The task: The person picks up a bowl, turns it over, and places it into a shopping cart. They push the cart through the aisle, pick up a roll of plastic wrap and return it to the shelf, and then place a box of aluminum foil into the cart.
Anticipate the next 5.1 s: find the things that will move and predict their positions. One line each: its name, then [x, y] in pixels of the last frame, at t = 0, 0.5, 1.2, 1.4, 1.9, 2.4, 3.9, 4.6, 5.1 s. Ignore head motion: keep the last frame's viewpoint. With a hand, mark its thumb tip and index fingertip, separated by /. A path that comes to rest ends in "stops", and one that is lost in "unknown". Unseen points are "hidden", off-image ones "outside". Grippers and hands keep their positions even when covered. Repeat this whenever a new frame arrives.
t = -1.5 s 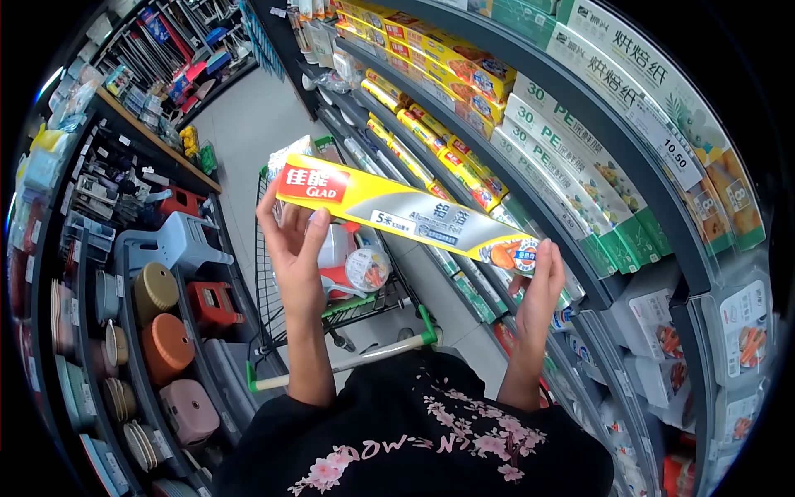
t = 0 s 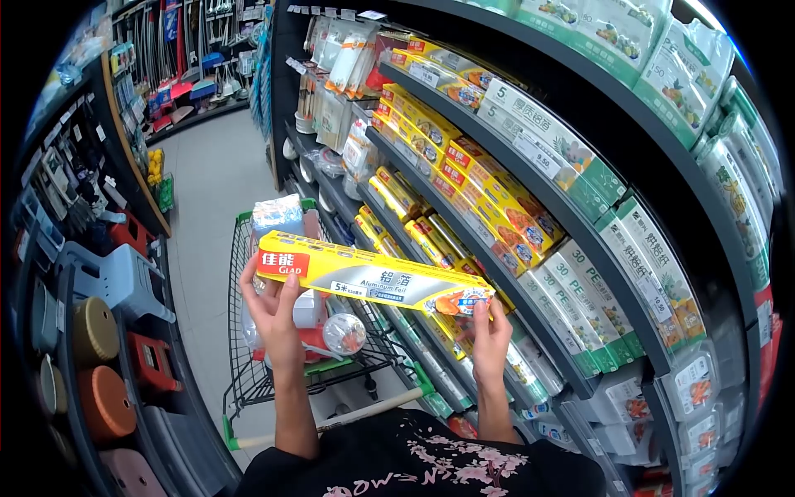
yellow Glad aluminum foil box: [379, 278] [394, 210] [424, 111] [430, 76] [444, 61] [453, 66] stops
wire shopping cart with green trim: [308, 326] [308, 326] [308, 326] [308, 326] [308, 326] [308, 326] [281, 219] [279, 217] [248, 203]
left hand: [292, 277]/[263, 253] [304, 190]/[279, 170] [359, 85]/[339, 79] [373, 51]/[360, 45] [399, 39]/[391, 34] [410, 46]/[398, 39] [298, 289]/[285, 309] [275, 286]/[271, 303] [258, 269]/[257, 287]
right hand: [480, 303]/[474, 292] [491, 255]/[502, 240] [492, 149]/[512, 133] [479, 104]/[499, 94] [464, 71]/[484, 68] [474, 80]/[489, 74] [319, 304]/[320, 301] [306, 305]/[310, 301] [290, 287]/[294, 284]

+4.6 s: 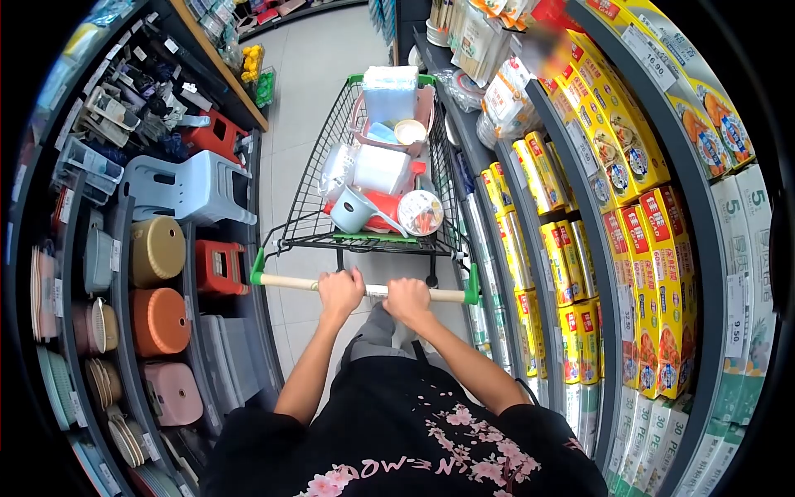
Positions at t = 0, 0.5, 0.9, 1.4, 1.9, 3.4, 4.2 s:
wire shopping cart with green trim: [376, 189] [358, 170] [339, 157] [320, 140] [321, 137] [336, 103] [347, 101]
left hand: [358, 268]/[350, 285] [340, 242]/[336, 260] [318, 219]/[319, 236] [306, 188]/[307, 205] [308, 166]/[309, 183] [345, 121]/[342, 139] [354, 123]/[347, 142]
right hand: [390, 298]/[397, 294] [377, 270]/[383, 265] [356, 241]/[361, 236] [344, 205]/[348, 200] [342, 177]/[345, 172] [377, 136]/[379, 132] [382, 140]/[383, 138]

